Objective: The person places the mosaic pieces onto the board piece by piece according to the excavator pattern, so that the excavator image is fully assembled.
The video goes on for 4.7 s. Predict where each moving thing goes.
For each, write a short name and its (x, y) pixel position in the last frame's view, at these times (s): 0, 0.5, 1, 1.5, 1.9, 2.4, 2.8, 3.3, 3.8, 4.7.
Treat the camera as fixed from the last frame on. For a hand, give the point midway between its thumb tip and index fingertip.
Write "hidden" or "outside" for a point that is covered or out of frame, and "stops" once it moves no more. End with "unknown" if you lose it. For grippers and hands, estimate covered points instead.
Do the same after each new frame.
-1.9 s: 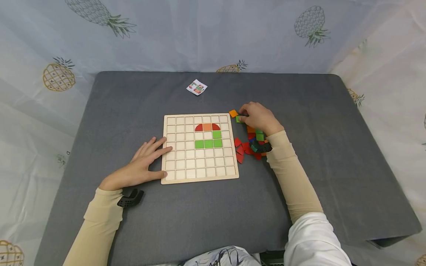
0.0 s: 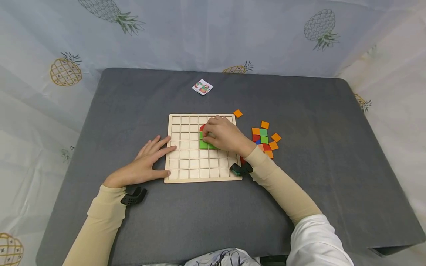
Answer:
red quarter-circle tile: (242, 144) (242, 144) (242, 144) (242, 144) (242, 140) (242, 129) (243, 126) (245, 122) (228, 117) (214, 134)
right hand: (203, 140) (203, 138) (218, 123) (247, 129) (241, 133) (243, 130) (242, 128) (243, 127) (224, 119) (210, 133)

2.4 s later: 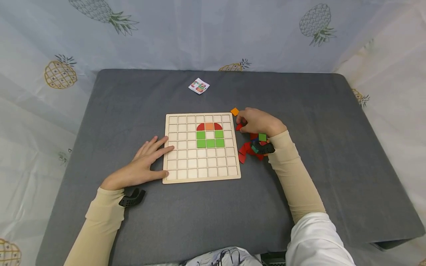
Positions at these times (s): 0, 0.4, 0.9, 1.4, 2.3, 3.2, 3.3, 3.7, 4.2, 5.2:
red quarter-circle tile: (239, 127) (240, 124) (242, 121) (225, 115) (210, 133) stops
right hand: (240, 129) (239, 126) (240, 125) (221, 118) (207, 132) (208, 135) (208, 134) (212, 125) (229, 110) (253, 117)

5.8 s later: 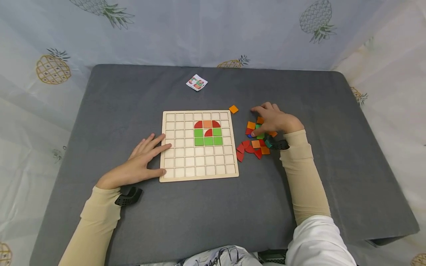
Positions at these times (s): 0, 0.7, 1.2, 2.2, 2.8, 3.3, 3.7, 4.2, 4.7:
blue semicircle tile: (250, 136) (245, 113) (247, 113) (230, 126) (228, 131) stops
red quarter-circle tile: (249, 132) (239, 117) stops
orange square tile: (251, 126) (252, 118) hidden hidden (256, 115) stops
right hand: (252, 121) (247, 112) (246, 111) (229, 129) (227, 133) stops

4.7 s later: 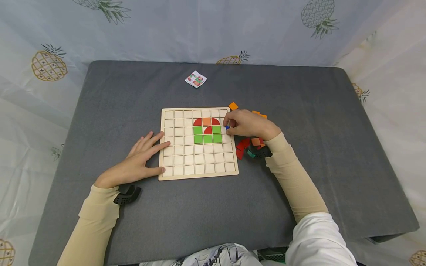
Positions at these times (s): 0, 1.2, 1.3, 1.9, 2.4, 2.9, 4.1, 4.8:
salmon square tile: (256, 141) (256, 141) (256, 141) (256, 141) (256, 141) (256, 141) (246, 130) (226, 137)
right hand: (226, 130) (254, 112) (256, 113) (256, 113) (269, 117) (267, 119) (245, 132) (225, 139)

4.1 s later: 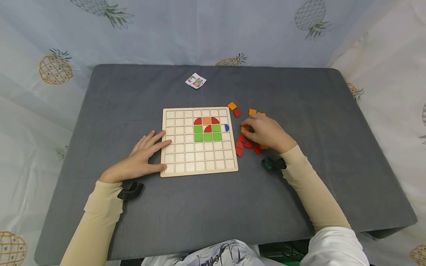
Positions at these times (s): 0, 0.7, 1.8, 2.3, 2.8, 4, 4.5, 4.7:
orange square tile: (252, 112) (252, 112) (252, 112) (252, 112) (252, 112) (231, 127) (218, 142) (217, 144)
salmon square tile: (245, 129) (226, 135) stops
right hand: (243, 130) (224, 137) (225, 137) (231, 130) (251, 115) (230, 129) (216, 144) (216, 146)

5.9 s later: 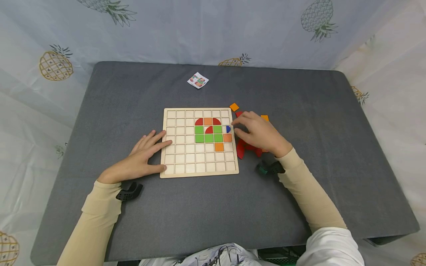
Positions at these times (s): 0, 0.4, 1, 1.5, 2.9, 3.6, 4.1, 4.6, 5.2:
orange square tile: (265, 117) (264, 118) (264, 118) (260, 114) (210, 145) (209, 147) stops
right hand: (234, 128) (265, 115) (265, 118) (261, 115) (209, 148) (209, 150) (209, 152) (211, 148) (262, 118)

